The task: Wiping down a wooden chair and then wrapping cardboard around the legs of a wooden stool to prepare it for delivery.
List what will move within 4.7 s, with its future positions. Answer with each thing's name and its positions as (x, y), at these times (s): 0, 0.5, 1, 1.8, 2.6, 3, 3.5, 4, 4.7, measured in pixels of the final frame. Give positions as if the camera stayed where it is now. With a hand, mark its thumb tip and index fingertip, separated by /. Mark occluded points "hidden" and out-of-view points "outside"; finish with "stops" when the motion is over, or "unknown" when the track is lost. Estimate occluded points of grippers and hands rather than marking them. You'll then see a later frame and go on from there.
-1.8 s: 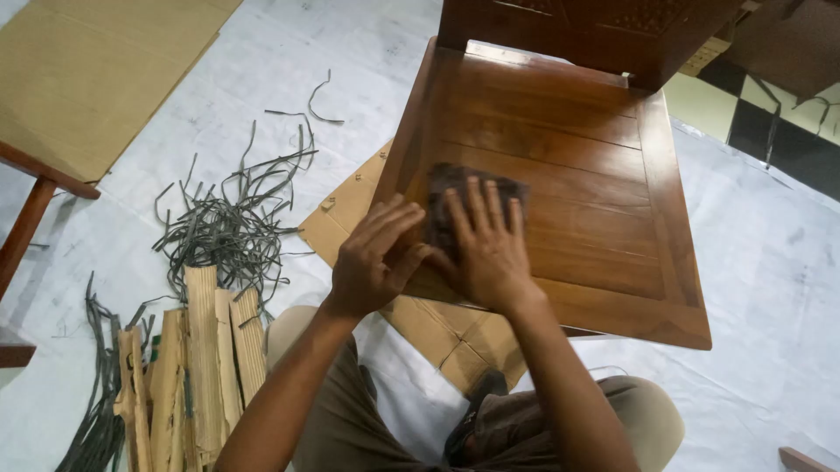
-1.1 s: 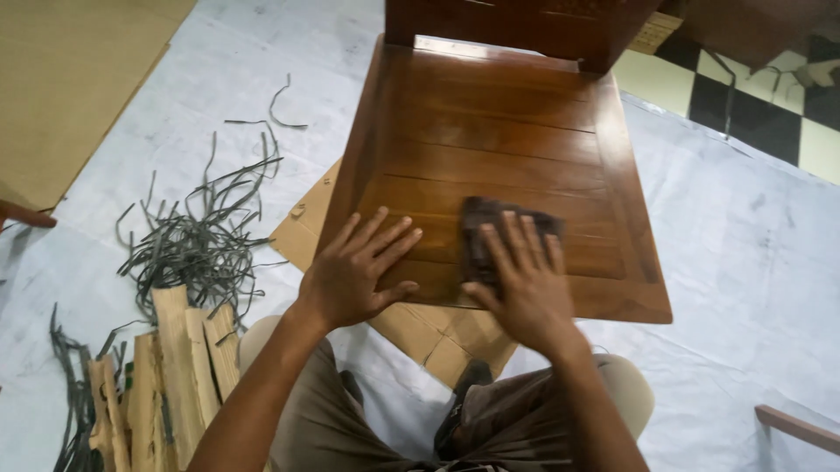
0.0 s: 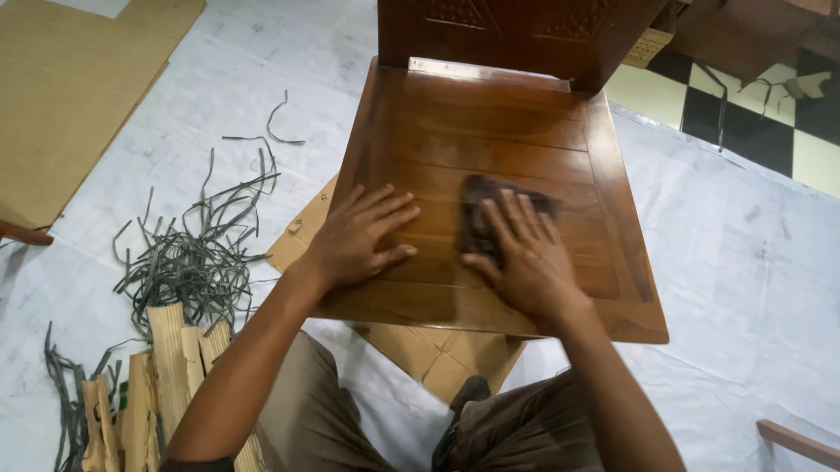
dark folded cloth: (505, 219) (496, 172) (400, 183) (604, 169) (557, 135) (511, 120) (404, 131) (546, 147) (592, 136)
left hand: (414, 254)/(418, 212) (413, 243)/(410, 197) (411, 234)/(397, 173) (459, 200)/(450, 168) (458, 197)/(451, 167) (434, 169)/(423, 151) (415, 144)/(389, 109) (450, 195)/(439, 154) (445, 185)/(439, 151)
right hand: (468, 262)/(488, 201) (449, 209)/(478, 157) (395, 230)/(386, 175) (557, 184)/(595, 150) (516, 163)/(543, 123) (471, 150)/(495, 105) (394, 178)/(383, 133) (512, 189)/(530, 133) (538, 146)/(582, 119)

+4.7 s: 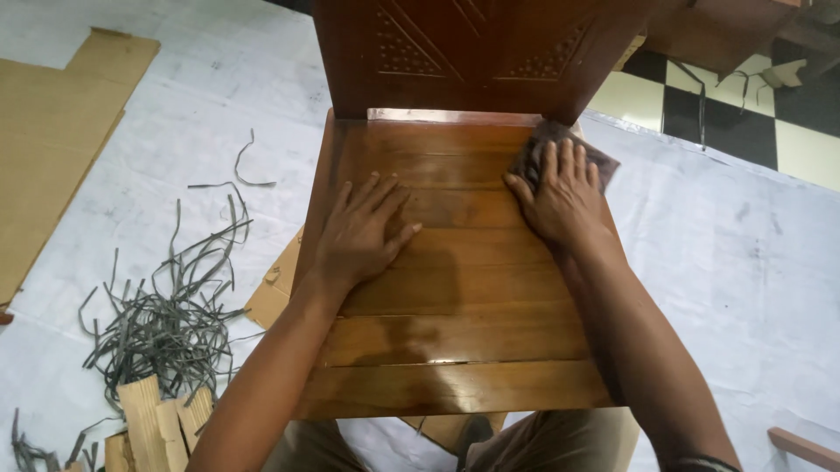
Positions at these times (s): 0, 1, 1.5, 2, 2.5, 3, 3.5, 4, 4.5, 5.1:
dark folded cloth: (563, 163) (448, 156) (460, 205) (534, 199) (358, 257) (559, 245) (424, 254) (400, 297) (575, 297) (553, 330)
left hand: (415, 229)/(407, 193) (398, 206)/(396, 174) (407, 221)/(403, 196) (390, 260)/(389, 224) (341, 305)/(317, 260) (372, 317)/(357, 274) (351, 305)/(348, 268) (368, 320)/(359, 280) (390, 357)/(391, 306) (387, 352)/(381, 306)
right hand: (509, 177)/(552, 144) (408, 184)/(430, 137) (435, 250)/(441, 195) (490, 230)/(521, 185) (351, 305)/(333, 250) (518, 274)/(549, 226) (388, 304)/(403, 240) (387, 361)/(379, 294) (522, 327)/(563, 275) (508, 381)/(536, 312)

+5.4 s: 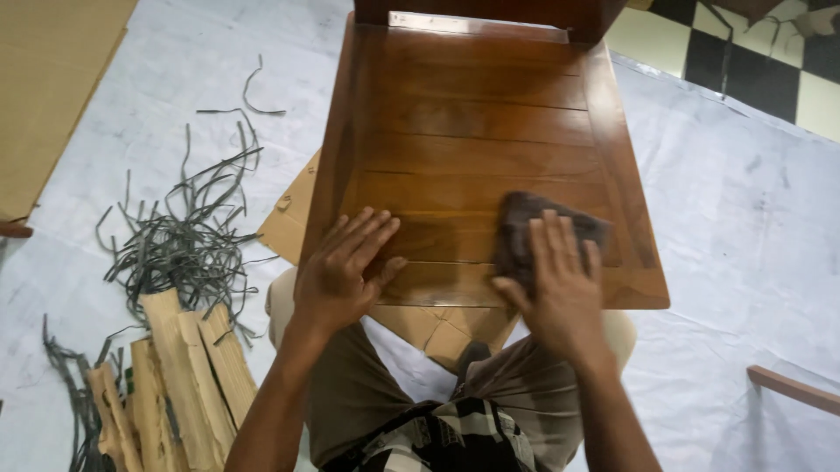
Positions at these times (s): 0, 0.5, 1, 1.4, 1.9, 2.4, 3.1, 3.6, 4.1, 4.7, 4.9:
dark folded cloth: (549, 240) (354, 233) (562, 252) (561, 218) (595, 156) outside (566, 29) (500, 29) outside (429, 25) outside
left hand: (404, 261)/(399, 219) (376, 282)/(370, 238) (423, 296)/(420, 242) (441, 268)/(450, 221) (481, 178)/(489, 146) (490, 137)/(484, 111) (450, 98)/(433, 26) (450, 83)/(411, 23) (435, 69)/(393, 25) (416, 78)/(380, 32) (430, 82)/(387, 30)
right hand: (497, 285)/(535, 223) (349, 308)/(339, 251) (525, 292)/(546, 231) (527, 262)/(544, 200) (589, 195)/(583, 147) outside (519, 84)/(536, 13) (477, 80)/(463, 16) outside (438, 81)/(402, 26) outside

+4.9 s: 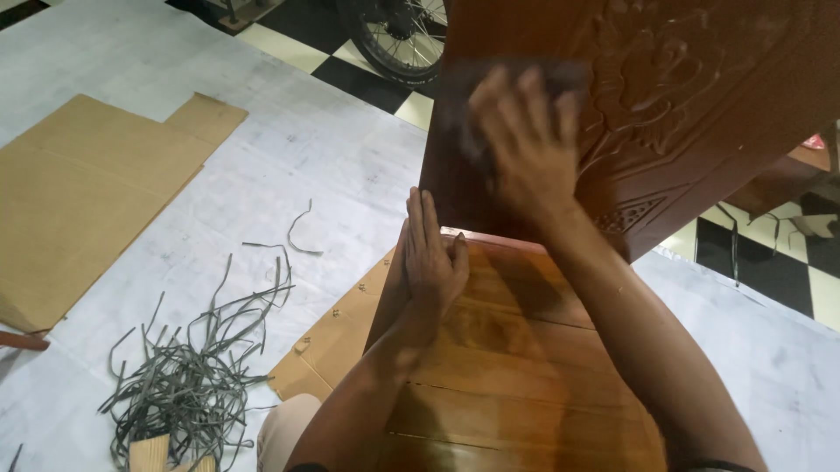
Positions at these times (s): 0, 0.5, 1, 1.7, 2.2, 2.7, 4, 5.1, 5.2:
dark folded cloth: (509, 118) (468, 208) (455, 160) (494, 106) (574, 92) (658, 106) (797, 6) hidden hidden
left hand: (460, 237)/(427, 194) (455, 239)/(428, 197) (441, 230)/(414, 197) (465, 242)/(441, 199) (469, 245)/(440, 200) (470, 247)/(449, 201) (477, 245)/(457, 199) stops
right hand: (491, 130)/(484, 91) (472, 238)/(450, 205) (466, 174)/(432, 153) (450, 131)/(464, 80) (525, 129)/(545, 72) (599, 134)/(640, 77) outside outside (489, 5)/outside

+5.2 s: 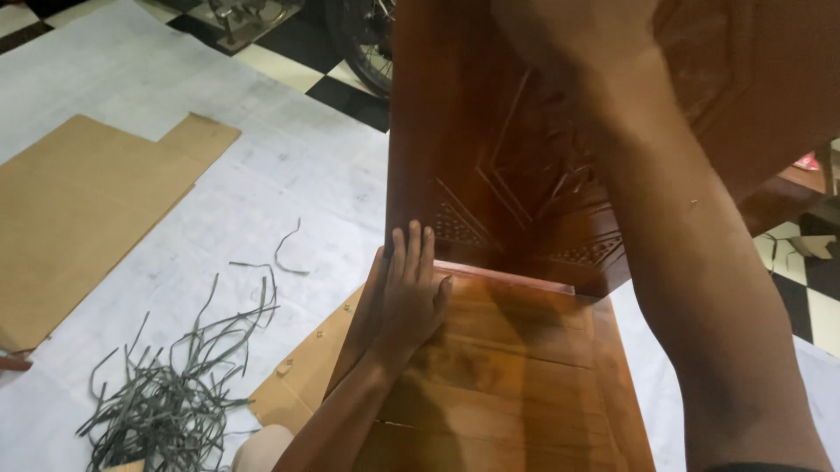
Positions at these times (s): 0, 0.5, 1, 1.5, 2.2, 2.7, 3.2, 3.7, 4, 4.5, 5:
dark folded cloth: hidden (436, 189) (558, 162) (653, 104) (606, 203) (528, 197) (502, 285) (433, 309) (596, 316) (491, 357) (468, 416)
left hand: (451, 277)/(431, 230) (439, 273)/(412, 233) (440, 271)/(414, 228) (438, 269)/(413, 225) (443, 258)/(420, 216) (433, 262)/(419, 220) (414, 255)/(409, 217) (422, 299)/(425, 282) (441, 363)/(439, 317) (384, 436)/(381, 376) outside/(366, 424)
right hand: (440, 50)/outside (443, 204)/(412, 192) (537, 186)/(530, 145) (580, 104)/(661, 65) (562, 218)/(593, 177) (518, 219)/(503, 176) (481, 309)/(491, 270) (403, 343)/(410, 309) (563, 333)/(580, 298) (451, 381)/(470, 336) (464, 467)/(440, 399)

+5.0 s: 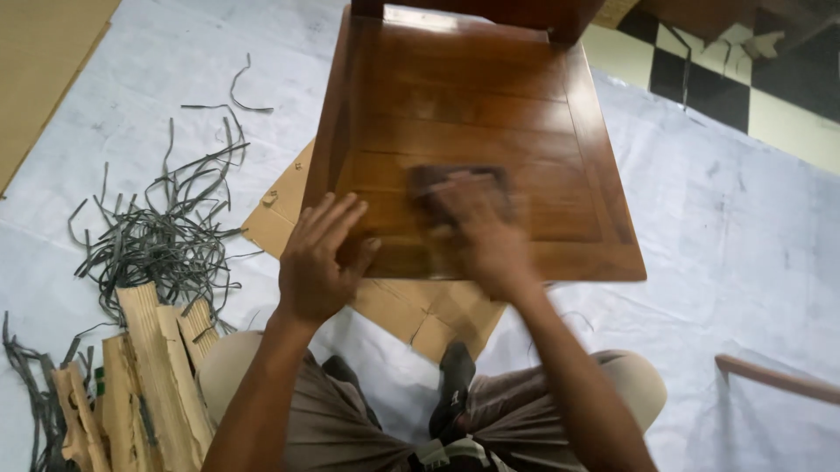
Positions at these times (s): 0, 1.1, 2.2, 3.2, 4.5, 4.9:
dark folded cloth: (459, 199) (316, 294) (207, 383) (405, 245) (402, 257) (402, 257)
left hand: (382, 242)/(366, 201) (297, 246)/(290, 219) (113, 467)/(83, 449) (296, 299)/(278, 282) (161, 425)/(142, 425) (142, 426)/(140, 430)
right hand: (458, 247)/(433, 183) (315, 305)/(295, 285) (237, 363)/(238, 348) (412, 286)/(410, 265) (332, 371)/(338, 367) (347, 365)/(349, 360)

